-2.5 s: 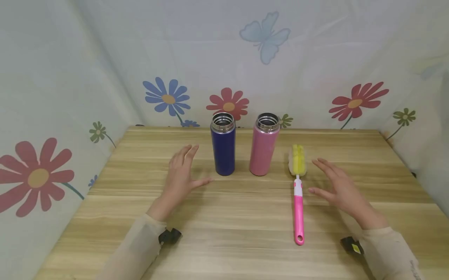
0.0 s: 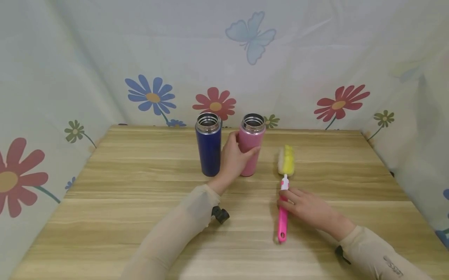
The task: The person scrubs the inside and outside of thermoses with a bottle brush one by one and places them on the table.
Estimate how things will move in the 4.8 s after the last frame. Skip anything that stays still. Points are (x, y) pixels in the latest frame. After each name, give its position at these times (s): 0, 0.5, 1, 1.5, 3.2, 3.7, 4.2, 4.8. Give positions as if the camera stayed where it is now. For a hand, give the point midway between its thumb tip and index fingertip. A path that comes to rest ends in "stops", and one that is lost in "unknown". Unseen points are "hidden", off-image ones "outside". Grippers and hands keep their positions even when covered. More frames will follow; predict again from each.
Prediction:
pink thermos: (250, 146) (252, 146) (258, 149) (252, 159) (236, 193) (234, 196) stops
pink-handled sponge bottle brush: (284, 191) (290, 181) (308, 163) (327, 151) (363, 124) (336, 123) (319, 133) (299, 145)
left hand: (244, 139) (247, 139) (253, 143) (249, 151) (236, 186) stops
right hand: (278, 202) (284, 188) (305, 165) (330, 146) (386, 106) (357, 100) unknown

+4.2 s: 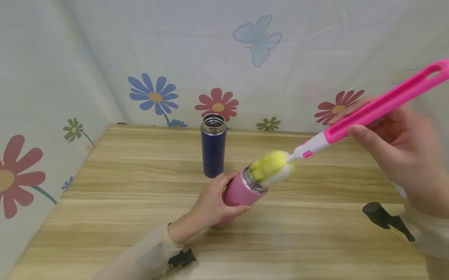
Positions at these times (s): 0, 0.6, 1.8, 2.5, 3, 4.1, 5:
pink-handled sponge bottle brush: (328, 136) (308, 147) (283, 154) (257, 174) (263, 165) (280, 145) (264, 159)

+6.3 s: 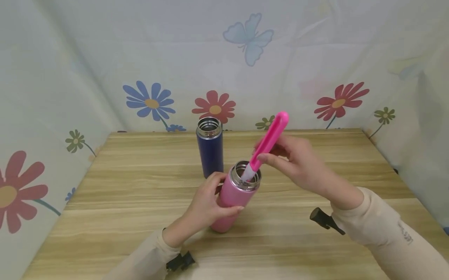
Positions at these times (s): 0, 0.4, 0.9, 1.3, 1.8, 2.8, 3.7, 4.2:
pink-handled sponge bottle brush: (253, 167) (261, 158) (267, 151) (276, 142) (281, 137) (276, 146) (258, 166) (247, 179)
right hand: (252, 155) (262, 143) (269, 134) (281, 123) (287, 115) (280, 127) (260, 151) (245, 166)

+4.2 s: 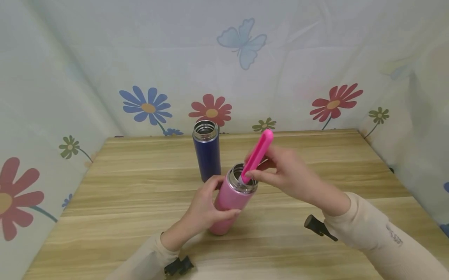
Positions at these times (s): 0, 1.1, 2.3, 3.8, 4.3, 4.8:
pink-handled sponge bottle brush: (243, 181) (259, 156) (285, 133) hidden (303, 121) (297, 116)
right hand: (242, 168) (259, 141) (289, 110) unknown

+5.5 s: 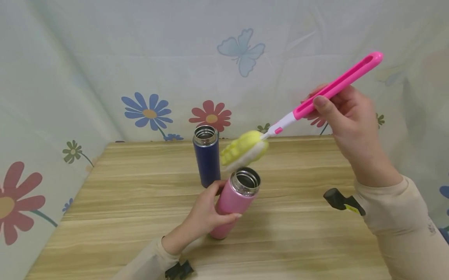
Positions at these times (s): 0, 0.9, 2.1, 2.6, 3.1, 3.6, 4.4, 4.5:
pink thermos: (232, 205) (232, 204) (232, 204) (231, 204) (230, 204) (230, 203) (240, 199) (242, 198)
pink-handled sponge bottle brush: (295, 116) (322, 126) hidden (341, 135) (342, 136) (349, 147) (345, 156) (345, 156)
left hand: (231, 198) (231, 197) (231, 197) (231, 197) (230, 197) (229, 195) (233, 180) (235, 178)
right hand: (305, 99) (334, 106) unknown

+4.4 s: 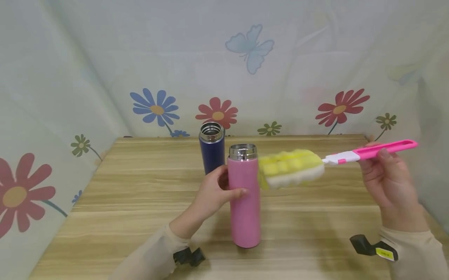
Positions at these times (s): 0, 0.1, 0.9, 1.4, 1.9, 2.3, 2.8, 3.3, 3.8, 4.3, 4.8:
pink-handled sponge bottle brush: (354, 156) (354, 156) (338, 150) (319, 153) (313, 156) (311, 161) (310, 171) (308, 180) (309, 178) (310, 171) (312, 164)
right hand: (366, 146) (365, 146) (347, 147) (329, 152) (320, 155) (316, 158) (313, 162) (312, 166) (312, 165) (315, 160) (318, 157)

